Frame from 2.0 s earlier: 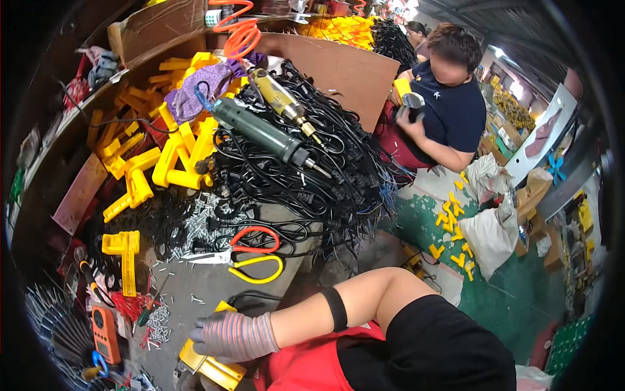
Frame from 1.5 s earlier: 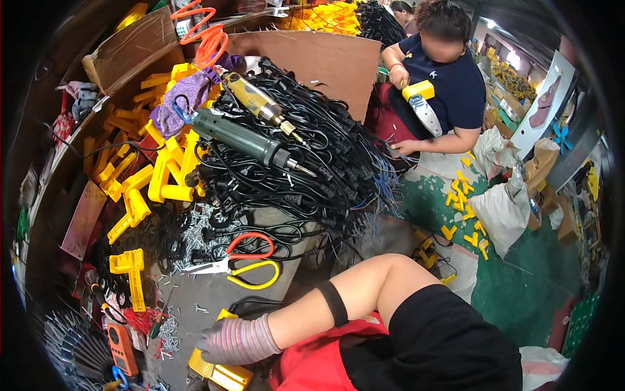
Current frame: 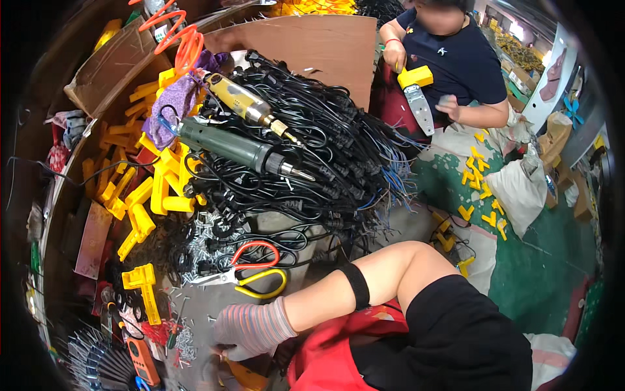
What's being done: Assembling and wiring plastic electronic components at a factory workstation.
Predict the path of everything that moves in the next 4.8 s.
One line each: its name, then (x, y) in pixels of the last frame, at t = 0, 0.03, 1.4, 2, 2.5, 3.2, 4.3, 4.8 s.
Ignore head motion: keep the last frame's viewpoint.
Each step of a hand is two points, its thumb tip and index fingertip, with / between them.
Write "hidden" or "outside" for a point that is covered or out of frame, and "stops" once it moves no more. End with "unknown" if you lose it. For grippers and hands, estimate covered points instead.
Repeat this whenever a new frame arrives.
yellow plastic housing cover half: (242, 373) (243, 371) outside (211, 380) (230, 346) (231, 345) (223, 354) (229, 367)
dark green electric screwdriver: (232, 149) (232, 149) (232, 149) (232, 149) (232, 149) (232, 149) (204, 296) (187, 327)
black power cord: hidden hidden hidden (252, 297) (275, 284) (244, 317) (268, 308) (268, 308)
perforated metal bracket: hidden hidden outside (214, 389) hidden hidden outside outside
left hand: (226, 370)/(218, 360) (226, 370)/(218, 359) outside outside/(199, 386) (245, 366)/(213, 345) (239, 350)/(212, 330) (241, 367)/(220, 354) (249, 338)/(237, 329)
right hand: (231, 356)/(226, 347) (228, 354)/(223, 344) (39, 273)/(36, 273) (227, 349)/(198, 336) (252, 328)/(242, 312) (225, 334)/(195, 326) (163, 297)/(143, 275) (158, 340)/(161, 313)

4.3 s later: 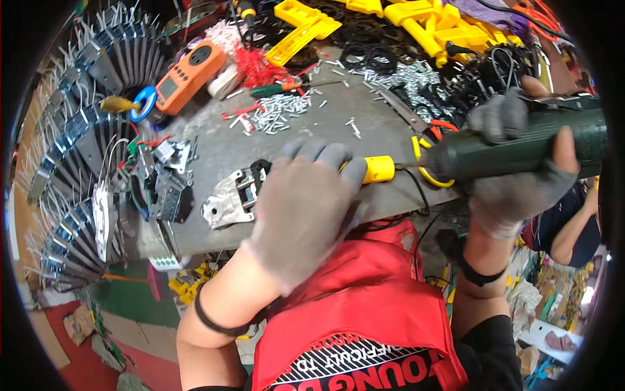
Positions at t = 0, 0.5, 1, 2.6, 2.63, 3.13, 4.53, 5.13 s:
yellow plastic housing cover half: (371, 170) (301, 178) (295, 173) (319, 172) (321, 170) (310, 167) (289, 174) (315, 169)
dark green electric screwdriver: (518, 145) (457, 115) (452, 116) (308, 75) (301, 77) (318, 112) (357, 294) (468, 250)
left hand: (355, 199)/(363, 165) (369, 183)/(368, 163) (364, 183)/(362, 167) (333, 243)/(345, 213) (336, 243)/(347, 213) (347, 232)/(350, 197) (324, 229)/(350, 187) (337, 230)/(347, 191)
right hand: (564, 133)/(516, 68) (506, 105)/(449, 77) (525, 113)/(460, 59) (322, 44)/(295, 42) (314, 54)/(295, 49) (374, 54)/(294, 34) outside/(449, 281) (360, 300)/(331, 249)

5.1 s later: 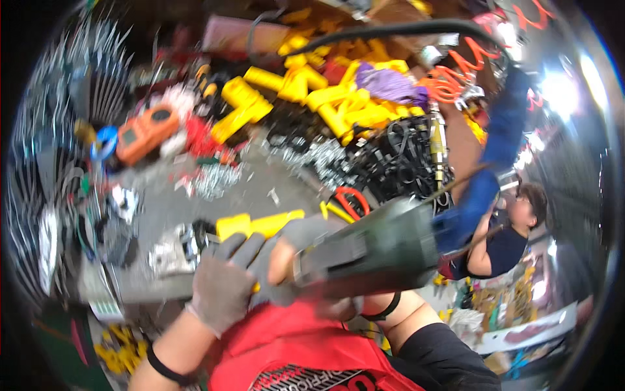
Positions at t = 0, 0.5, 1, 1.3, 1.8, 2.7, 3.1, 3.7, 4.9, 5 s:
yellow plastic housing cover half: (244, 228) (258, 226) (290, 225) (296, 224) (289, 240) (214, 249) (225, 179) (218, 151) (197, 167) (206, 165)
dark green electric screwdriver: (366, 252) (435, 118) (418, 137) stops
black power cord: (315, 236) (315, 236) (315, 236) (296, 227) (287, 230) (307, 229) stops
left hand: (265, 280)/(271, 246) (271, 291)/(263, 241) (281, 238)/(287, 214) (297, 238)/(297, 210) (283, 253)/(296, 217) (283, 212)/(276, 177) (268, 122)/(263, 128) (202, 131)/(221, 129) (161, 119)/(185, 125) (169, 112)/(183, 122)
right hand: (300, 313)/(269, 280) (438, 136)/(439, 122) (328, 231)/(322, 217) (303, 232)/(303, 227) (299, 237)/(298, 230) (296, 204)/(286, 177) (310, 176)/(312, 148) (283, 168)/(279, 155) (251, 177)/(249, 171) (259, 177)/(261, 169)

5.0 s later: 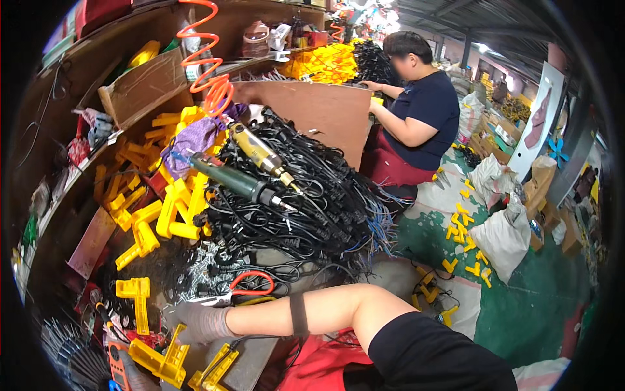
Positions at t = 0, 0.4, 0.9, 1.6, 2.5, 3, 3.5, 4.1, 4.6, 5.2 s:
yellow plastic housing cover half: (159, 358) (153, 361) (161, 360) (145, 343) (144, 339) (149, 338) (144, 332) (151, 365) (219, 298) (243, 350)
yellow plastic housing base half: (212, 373) (212, 373) (212, 373) (212, 373) (212, 373) (212, 373) (212, 373) (212, 373) (212, 373) outside
black power cord: (239, 341) (239, 341) (239, 341) (239, 341) (239, 341) (239, 341) (239, 341) (239, 341) (239, 341) (279, 390)
left hand: (116, 350)/(129, 339) (118, 349)/(136, 339) (130, 347)/(134, 339) (147, 363)/(144, 348) (153, 361)/(146, 350) (136, 354)/(143, 340) (119, 360)/(145, 344) (140, 383)/(148, 364) outside/(175, 384) outside/(197, 383)
right hand: (180, 342)/(179, 332) (177, 347)/(175, 338) (182, 353)/(176, 336) (169, 336)/(169, 325) (168, 333)/(167, 320) (178, 317)/(183, 315) (170, 317)/(175, 314) (183, 348)/(186, 341) (239, 331)/(234, 320) (266, 386)/(244, 373)

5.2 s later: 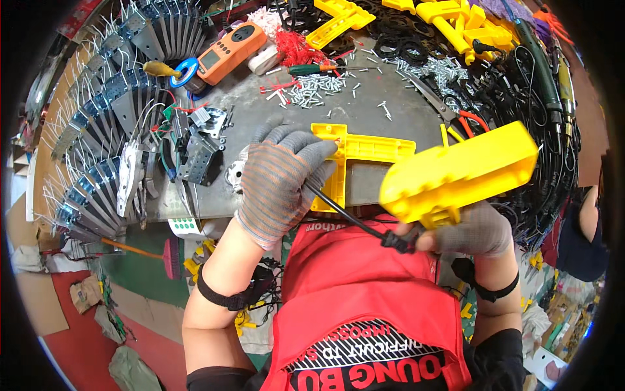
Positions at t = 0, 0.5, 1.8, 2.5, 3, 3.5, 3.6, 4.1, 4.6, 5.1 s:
yellow plastic housing cover half: (457, 176) (403, 151) (370, 141) (503, 317) hidden hidden hidden hidden hidden hidden
silver metal heating plate: (237, 174) (241, 172) (235, 171) (239, 172) (242, 173) (285, 171) (288, 167) (278, 177) stops
black power cord: (395, 240) (375, 201) (382, 212) (371, 214) (387, 222) (387, 160) (403, 150) (397, 146) (331, 224) (331, 224)
black plastic ring collar: hidden hidden hidden hidden hidden (295, 147) (299, 149) (297, 163) (300, 161) (296, 158)
left hand: (335, 174)/(331, 138) (330, 156)/(333, 141) (335, 143)/(329, 138) (320, 139)/(313, 114) (342, 171)/(323, 127) (300, 178)/(282, 116) (298, 180)/(283, 121) (286, 203)/(266, 138) (279, 210)/(252, 145) (280, 210)/(248, 139)
right hand: (419, 229)/(408, 189) (391, 181)/(397, 147) (381, 165)/(383, 145) (478, 337)/(481, 327) (418, 242)/(418, 213) (388, 169)/(381, 173) (406, 150)/(403, 157) (402, 148)/(405, 150) (308, 185)/(290, 140) (282, 160)/(280, 139)

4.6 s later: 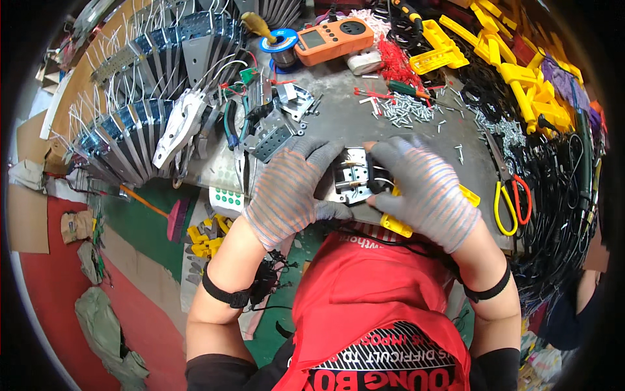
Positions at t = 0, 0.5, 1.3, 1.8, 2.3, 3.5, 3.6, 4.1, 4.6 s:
silver metal heating plate: (339, 178) (342, 179) (337, 179) (346, 190) (370, 224) (368, 245) (323, 231) (308, 157) (190, 111)
black power cord: (391, 242) (391, 242) (391, 242) (391, 185) (409, 214) (466, 262) (495, 234) (502, 177) (517, 190)
black plastic ring collar: (377, 174) (380, 171) (391, 191) (391, 200) hidden hidden (508, 232) (497, 204) (510, 217)
perforated metal bracket: (353, 174) (353, 173) (352, 174) hidden hidden hidden hidden (340, 127) (323, 150)
left hand: (341, 214)/(338, 142) (347, 216)/(346, 136) (345, 215)/(341, 139) (346, 197)/(354, 146) (379, 217)/(387, 164) (356, 240)/(373, 191) (334, 262)/(353, 211) (331, 183)/(330, 110) (195, 130)/(164, 82)
right hand: (379, 199)/(376, 151) (369, 168)/(371, 147) (382, 157)/(385, 147) (379, 178)/(382, 180) (414, 214)/(423, 213) (476, 228)/(475, 225) (499, 221)/(492, 223) (507, 158)/(498, 184) (526, 168)/(515, 177)

